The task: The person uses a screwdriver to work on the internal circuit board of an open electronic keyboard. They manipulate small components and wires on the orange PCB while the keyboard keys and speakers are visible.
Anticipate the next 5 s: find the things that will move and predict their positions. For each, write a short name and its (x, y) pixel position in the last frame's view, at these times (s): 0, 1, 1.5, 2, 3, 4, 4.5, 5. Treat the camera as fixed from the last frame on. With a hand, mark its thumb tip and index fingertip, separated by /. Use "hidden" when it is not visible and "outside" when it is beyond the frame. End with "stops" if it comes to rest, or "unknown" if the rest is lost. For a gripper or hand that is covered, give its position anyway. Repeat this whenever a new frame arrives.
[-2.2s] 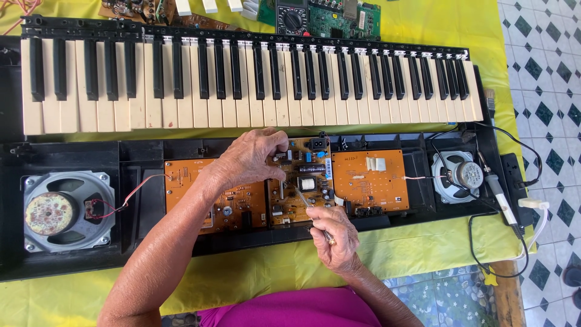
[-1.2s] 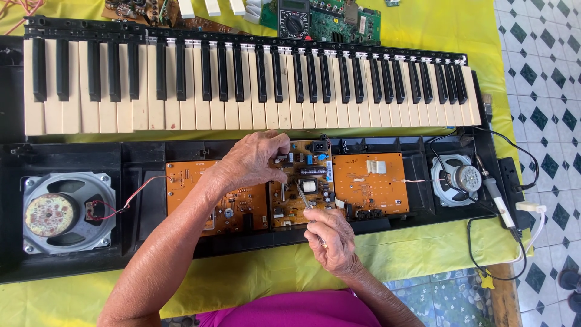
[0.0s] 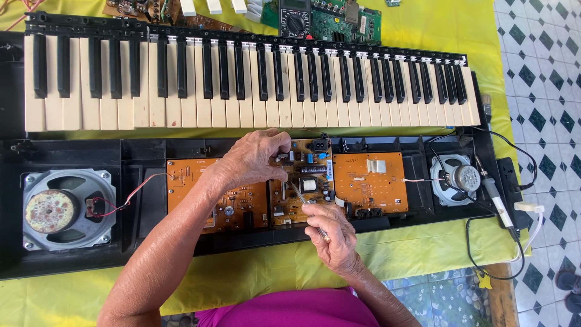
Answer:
small clear-handled screwdriver: (310, 213) (316, 202) (313, 200) (315, 196) (317, 196) (318, 190) (311, 191) (315, 198)
right hand: (308, 230)/(310, 220) (312, 213)/(312, 207) (308, 211)/(309, 206) (309, 208)/(311, 203) (316, 204)/(317, 201) (319, 202)/(317, 194) (309, 206)/(305, 194) (315, 209)/(311, 199)

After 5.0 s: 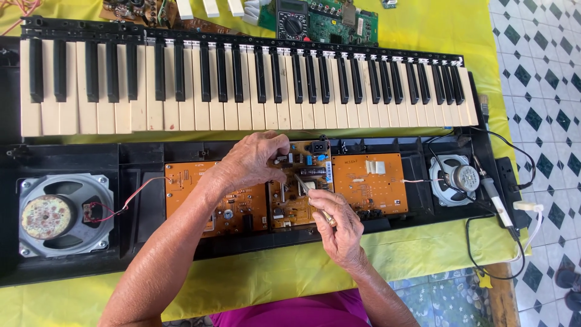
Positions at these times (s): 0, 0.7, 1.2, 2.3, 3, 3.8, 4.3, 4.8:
small clear-handled screwdriver: (315, 200) (315, 200) (308, 199) (321, 192) (315, 192) (317, 190) (324, 184) (321, 181)
left hand: (286, 179)/(285, 154) (277, 166)/(278, 157) (275, 156)/(277, 157) (275, 159)/(277, 156) (278, 164)/(279, 155) (277, 164)/(280, 154) (268, 155)/(278, 155) (275, 156)/(279, 156)
right hand: (316, 211)/(311, 201) (316, 213)/(312, 202) (307, 212)/(303, 200) (322, 199)/(318, 191) (317, 199)/(314, 193) (320, 198)/(316, 190) (324, 188)/(323, 183) (323, 185)/(319, 180)

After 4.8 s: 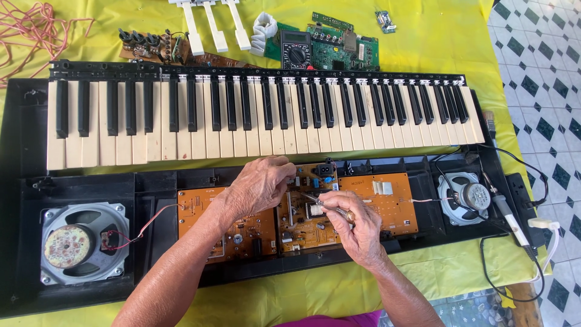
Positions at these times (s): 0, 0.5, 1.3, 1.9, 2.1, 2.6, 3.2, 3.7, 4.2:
small clear-handled screwdriver: (328, 205) (323, 207) (317, 206) (314, 200) (315, 198) (308, 197) (309, 207) (306, 214) (302, 206)
right hand: (330, 209)/(326, 204) (325, 212)/(321, 206) (317, 212)/(314, 205) (317, 205)/(313, 199) (318, 200)/(314, 195) (306, 198)/(303, 194) (304, 210)/(302, 204) (296, 216)/(296, 210) (295, 209)/(294, 204)

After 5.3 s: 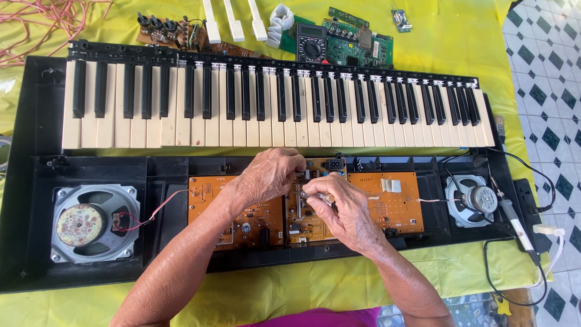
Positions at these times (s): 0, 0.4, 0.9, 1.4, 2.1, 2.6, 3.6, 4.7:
small clear-handled screwdriver: (316, 196) (315, 197) (319, 197) (315, 202) (319, 206) (318, 210) (313, 208) (335, 205)
right hand: (308, 197)/(308, 193) (310, 199)/(309, 195) (310, 199)/(311, 195) (306, 204)/(305, 200) (310, 207)/(311, 203) (310, 210)/(310, 207) (304, 208)/(304, 206) (330, 203)/(328, 200)

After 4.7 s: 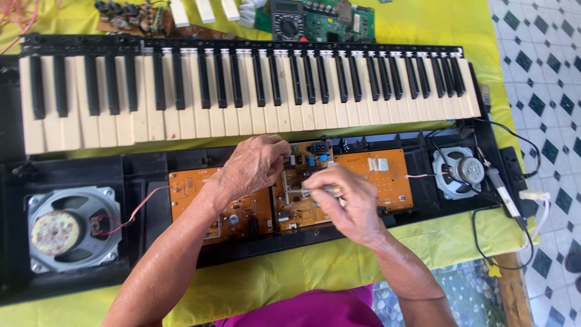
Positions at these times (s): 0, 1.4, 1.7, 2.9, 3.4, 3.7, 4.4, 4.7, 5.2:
small clear-handled screwdriver: (320, 190) (369, 176) (369, 177) (377, 168) (367, 181) (372, 194) (391, 187) stops
left hand: (277, 161)/(281, 161) (317, 197)/(319, 170) (312, 199)/(322, 164) stops
right hand: (314, 189)/(312, 186) (372, 172)/(366, 174) (374, 170)/(368, 174) (391, 157)/(381, 161) (367, 171)/(366, 177) (358, 173)/(361, 189) (390, 168)/(385, 187) (392, 164)/(386, 185) (391, 162)/(385, 184)

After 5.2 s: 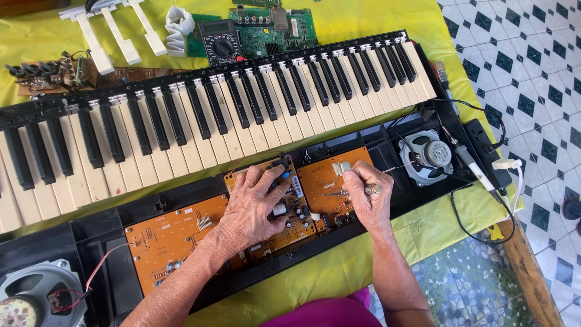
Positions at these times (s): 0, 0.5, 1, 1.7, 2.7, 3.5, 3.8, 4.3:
small clear-handled screwdriver: (351, 192) (351, 193) (365, 179) (352, 164) (334, 178) (314, 155) (318, 146) (317, 146)
right hand: (348, 169)/(349, 191) (346, 170)/(348, 192) (352, 177)/(364, 177) (341, 163)/(355, 156) (314, 173)/(330, 167) (311, 150)/(314, 148) (312, 140)/(317, 142) (312, 140)/(316, 141)

